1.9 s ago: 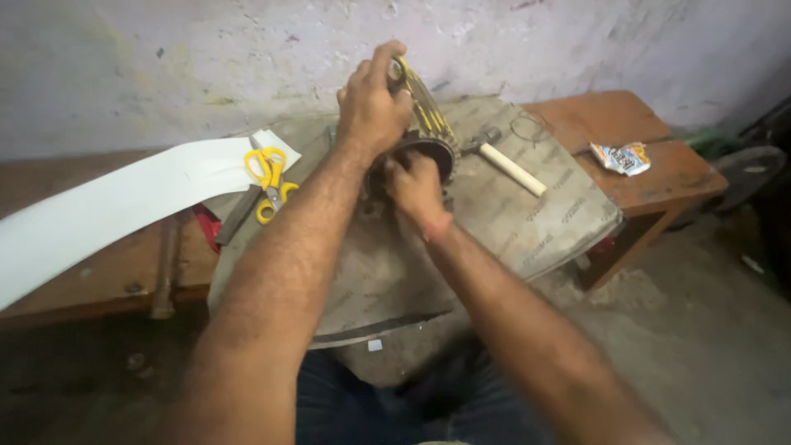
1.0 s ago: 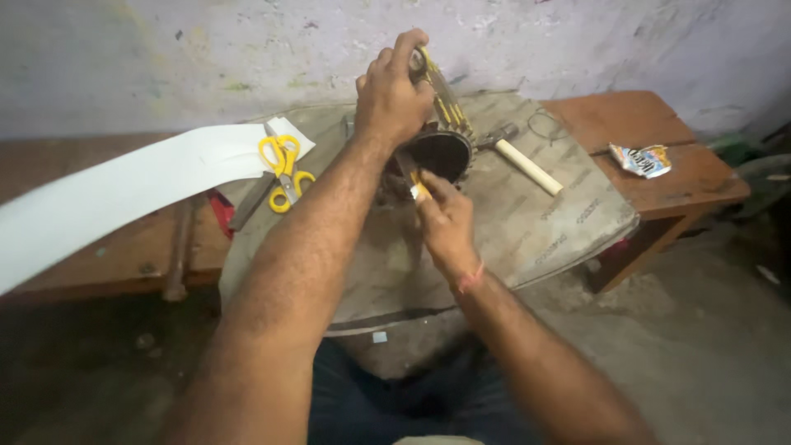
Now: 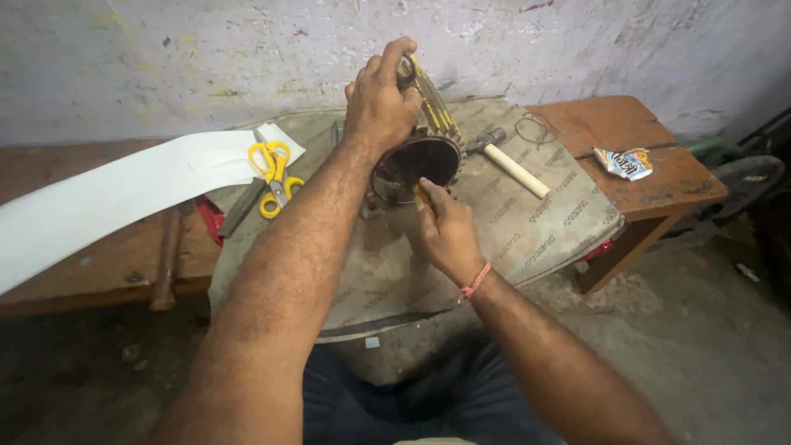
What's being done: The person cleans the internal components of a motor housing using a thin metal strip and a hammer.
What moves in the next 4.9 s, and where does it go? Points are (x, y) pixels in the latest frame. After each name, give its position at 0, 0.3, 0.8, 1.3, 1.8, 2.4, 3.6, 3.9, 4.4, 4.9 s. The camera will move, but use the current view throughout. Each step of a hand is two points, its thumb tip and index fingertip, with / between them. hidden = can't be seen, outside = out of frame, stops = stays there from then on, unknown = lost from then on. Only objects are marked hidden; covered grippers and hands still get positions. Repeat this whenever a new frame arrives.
thin metal saw blade with yellow end: (418, 192) (417, 187) (416, 191) hidden hidden hidden hidden hidden (410, 241) (424, 195)
left hand: (411, 95)/(411, 45) (410, 96)/(411, 47) (412, 96)/(411, 47) (412, 97)/(413, 48) (410, 97)/(410, 51) (412, 92)/(411, 44) (396, 86)/(393, 36) (405, 81)/(399, 34) (409, 83)/(409, 38) (416, 93)/(416, 43)
right hand: (424, 205)/(423, 179) (419, 197)/(420, 177) (426, 200)/(424, 177) (400, 175)/(400, 163) (410, 199)/(403, 174) (395, 174)/(392, 164) (395, 173)/(394, 157) (389, 173)/(385, 147) (434, 268)/(427, 248) (429, 212)/(430, 182)

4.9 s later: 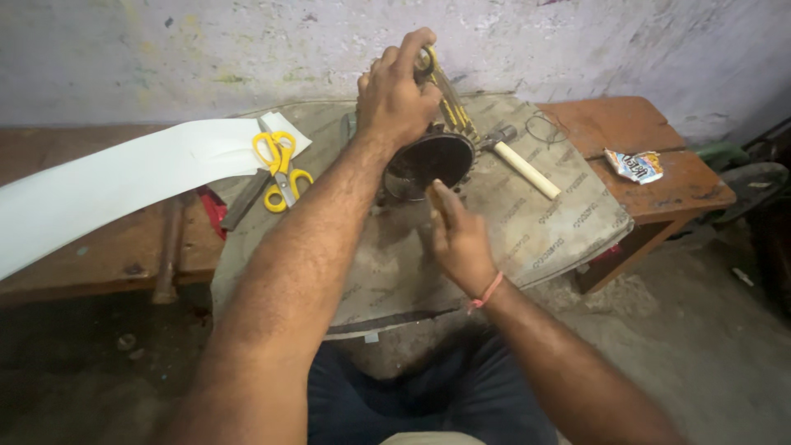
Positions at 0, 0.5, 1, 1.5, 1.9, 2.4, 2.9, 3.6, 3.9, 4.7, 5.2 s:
thin metal saw blade with yellow end: (431, 194) (424, 190) hidden hidden hidden hidden hidden hidden hidden hidden (411, 179)
left hand: (426, 88)/(429, 35) (425, 88)/(426, 35) (424, 87)/(427, 36) (441, 82)/(435, 33) (442, 83)/(444, 35) (435, 69)/(427, 30) (425, 93)/(423, 43) (426, 86)/(427, 34) (425, 86)/(428, 39) (416, 82)/(414, 32) (421, 73)/(421, 21)
right hand: (436, 211)/(438, 180) (425, 211)/(426, 179) (405, 171)/(397, 152) (424, 210)/(423, 173) (429, 214)/(429, 176) (420, 211)/(412, 186) (407, 188)/(400, 160) (401, 172)/(389, 154) (420, 191)/(416, 179) (397, 174)/(390, 156) (427, 209)/(411, 182)

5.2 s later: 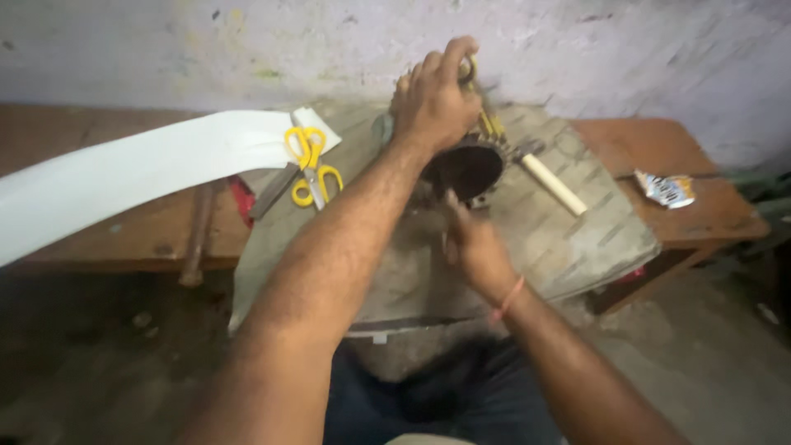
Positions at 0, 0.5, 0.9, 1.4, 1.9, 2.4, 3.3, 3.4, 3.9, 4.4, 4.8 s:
thin metal saw blade with yellow end: (442, 195) (443, 196) (443, 196) (443, 197) (482, 266) (475, 217) (448, 198) (463, 193) (457, 200) hidden hidden
left hand: (464, 95)/(469, 47) (467, 103)/(477, 55) (479, 96)/(480, 55) (458, 100)/(461, 54) (469, 105)/(471, 58) (459, 109)/(468, 56) (461, 106)/(469, 55) (458, 108)/(467, 53) (458, 109)/(468, 57) (461, 106)/(471, 55) (452, 110)/(457, 60)
right hand: (456, 225)/(442, 198) (449, 206)/(441, 171) (442, 190)/(438, 167) (447, 232)/(442, 186) (494, 305)/(489, 273) (484, 235)/(487, 199) (454, 250)/(454, 202) (459, 235)/(461, 194) (460, 220)/(462, 194) (444, 199)/(437, 161) (432, 201)/(435, 197)

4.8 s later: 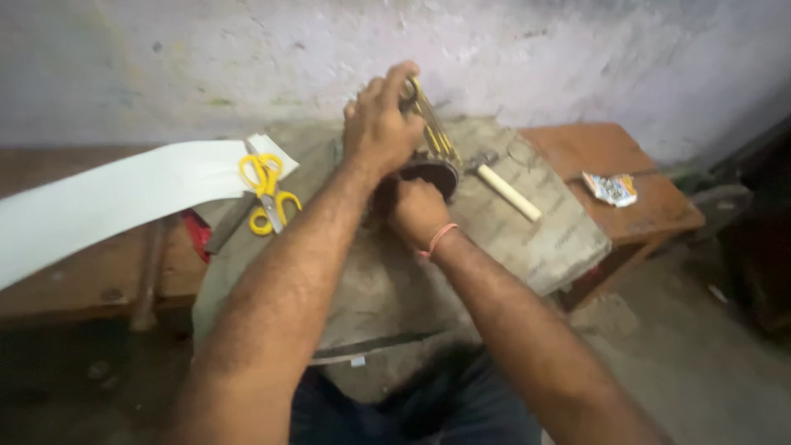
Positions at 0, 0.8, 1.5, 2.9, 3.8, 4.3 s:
left hand: (414, 118)/(414, 69) (424, 113)/(427, 66) (418, 111)/(419, 66) (424, 102)/(425, 55) (419, 115)/(419, 68) (405, 111)/(405, 60)
right hand: (404, 207)/(407, 204) (414, 208)/(408, 174) (416, 201)/(406, 184) (427, 250)/(415, 212) (418, 225)/(411, 184) (396, 201)/(393, 189)

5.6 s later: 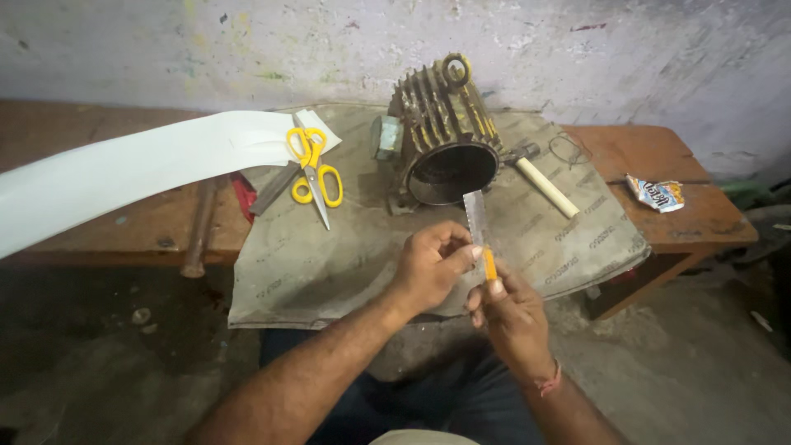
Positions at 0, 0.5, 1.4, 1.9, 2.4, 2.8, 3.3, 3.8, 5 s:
thin metal saw blade with yellow end: (482, 242) (465, 249) (439, 186) (446, 199) hidden hidden hidden (446, 196) hidden
left hand: (476, 252)/(474, 249) (457, 246)/(463, 253) (461, 105)/(423, 34) (471, 102)/(446, 51) (474, 113)/(453, 66) (468, 104)/(444, 60) (471, 103)/(449, 63) (466, 113)/(444, 71) (465, 108)/(450, 75)
right hand: (495, 281)/(478, 261) (483, 279)/(465, 277) (444, 223)/(445, 186) (446, 230)/(457, 182) (440, 208)/(449, 164) (442, 184)/(442, 166) (442, 194)/(446, 187) (451, 231)/(443, 198) (452, 227)/(452, 177)

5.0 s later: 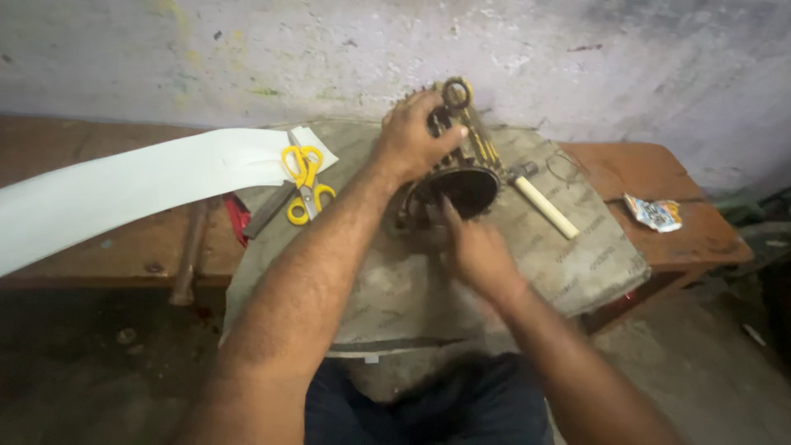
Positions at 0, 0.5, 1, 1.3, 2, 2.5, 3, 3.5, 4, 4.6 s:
thin metal saw blade with yellow end: hidden (438, 215) (446, 219) (452, 222) (450, 232) (464, 217) (454, 214) hidden hidden (475, 281)
left hand: (462, 133)/(446, 100) (449, 129)/(433, 99) (461, 130)/(442, 95) (459, 125)/(438, 90) (472, 134)/(455, 99) (458, 133)/(442, 102) (458, 132)/(441, 103) (464, 131)/(447, 96) (459, 136)/(442, 106) (445, 239)/(429, 228)
right hand: (450, 250)/(449, 200) (450, 265)/(447, 225) (445, 217)/(444, 189) (459, 247)/(456, 219) (464, 277)/(464, 239) (469, 257)/(473, 210) (447, 255)/(458, 213) (449, 237)/(456, 203) (445, 218)/(442, 188) (488, 325)/(490, 282)

